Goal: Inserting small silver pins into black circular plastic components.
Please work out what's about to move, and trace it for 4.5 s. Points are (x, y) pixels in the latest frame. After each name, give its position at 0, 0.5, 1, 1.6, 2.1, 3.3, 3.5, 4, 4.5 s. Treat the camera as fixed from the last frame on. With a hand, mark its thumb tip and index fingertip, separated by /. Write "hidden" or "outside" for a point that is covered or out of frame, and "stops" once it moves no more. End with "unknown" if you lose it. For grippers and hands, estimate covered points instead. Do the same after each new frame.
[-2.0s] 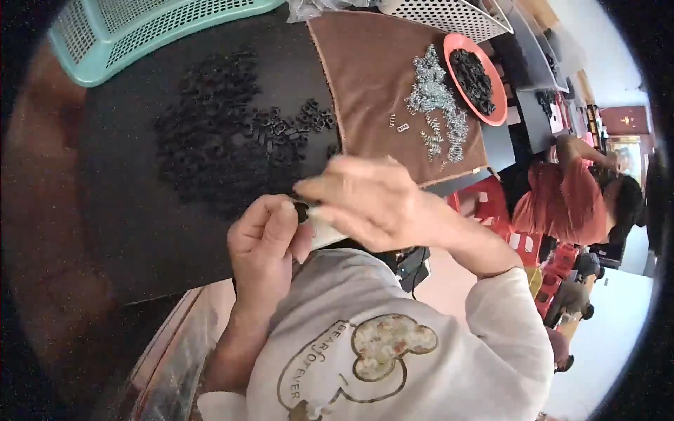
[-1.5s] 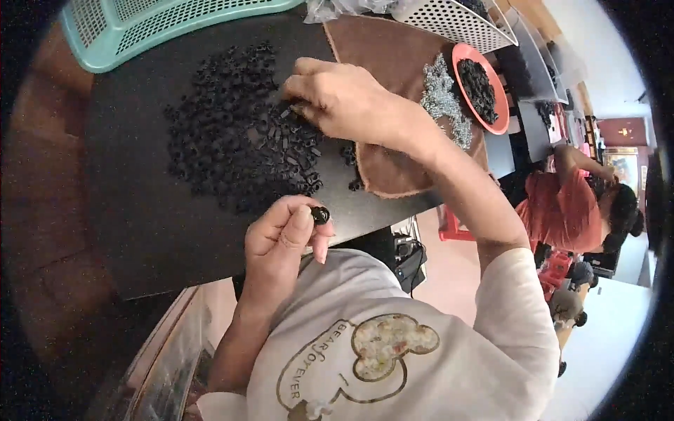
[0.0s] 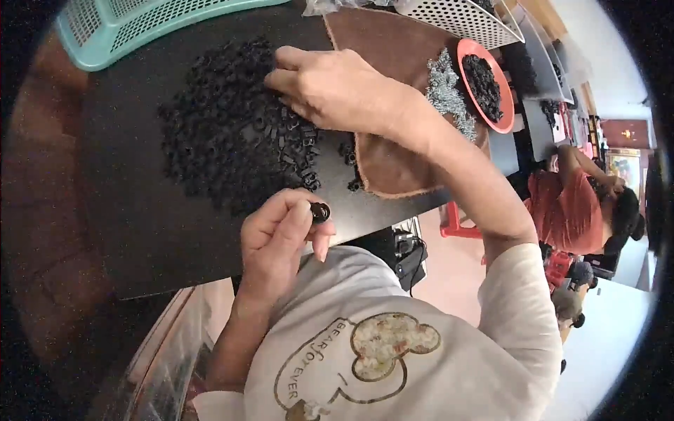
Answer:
black round plastic housing: (319, 212) (314, 211) (314, 212) (306, 206) (299, 203) (324, 210) (320, 203) (336, 206) (326, 131)
small black plastic plunger: hidden hidden hidden (284, 90) (320, 186) (328, 203) (325, 200) (329, 193) hidden
left hand: (297, 208)/(322, 207) (292, 204)/(319, 205) (291, 202)/(317, 208) (287, 202)/(314, 211) (277, 196)/(306, 201) (309, 202)/(322, 203) (306, 200)/(320, 201) (324, 207)/(338, 222) (327, 216)/(335, 204)
right hand: (296, 100)/(289, 91) (299, 99)/(280, 85) (312, 88)/(298, 79) (288, 99)/(291, 84) (338, 189)/(331, 176) (343, 216)/(318, 191) (338, 207)/(316, 178) (349, 238)/(350, 203) (347, 228)/(353, 209)

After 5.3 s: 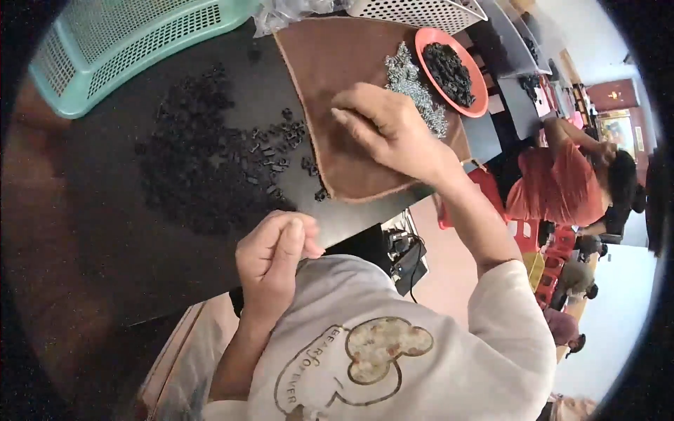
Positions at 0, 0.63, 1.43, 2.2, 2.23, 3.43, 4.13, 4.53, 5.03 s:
black round plastic housing: hidden hidden hidden hidden hidden (274, 216) (294, 212) (284, 212) (296, 213)
left hand: (290, 221)/(307, 225) (299, 223)/(312, 230) (291, 225)/(306, 234) (298, 228)/(312, 234) (298, 227)/(311, 234) (280, 218)/(288, 209) (259, 214)/(284, 209) (259, 206)/(294, 210) (282, 211)/(303, 205)
right hand: (344, 126)/(343, 116) (263, 53)/(241, 43) (472, 71)/(469, 64) (239, 83)/(201, 78) (247, 84)/(208, 79) (306, 221)/(272, 179) (325, 234)/(315, 212) (335, 209)/(327, 195) (334, 224)/(320, 204)

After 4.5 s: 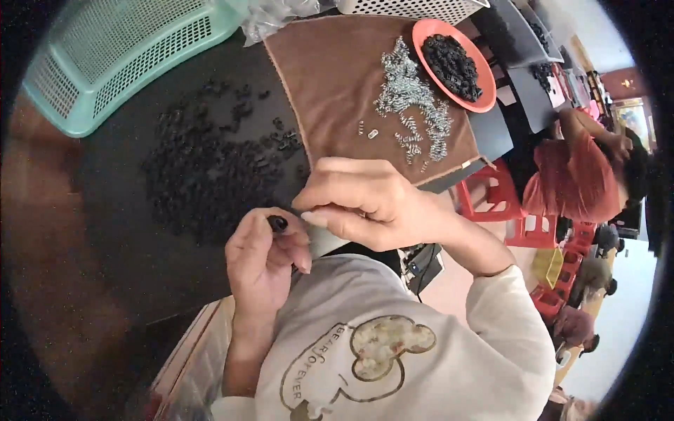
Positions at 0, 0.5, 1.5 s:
black round plastic housing: (277, 223) (290, 223) (297, 219)
left hand: (253, 218)/(287, 221) (276, 222)/(297, 215) (271, 215)/(305, 216)
right hand: (321, 222)/(313, 208) (321, 236)/(307, 217) (324, 229)/(313, 214)

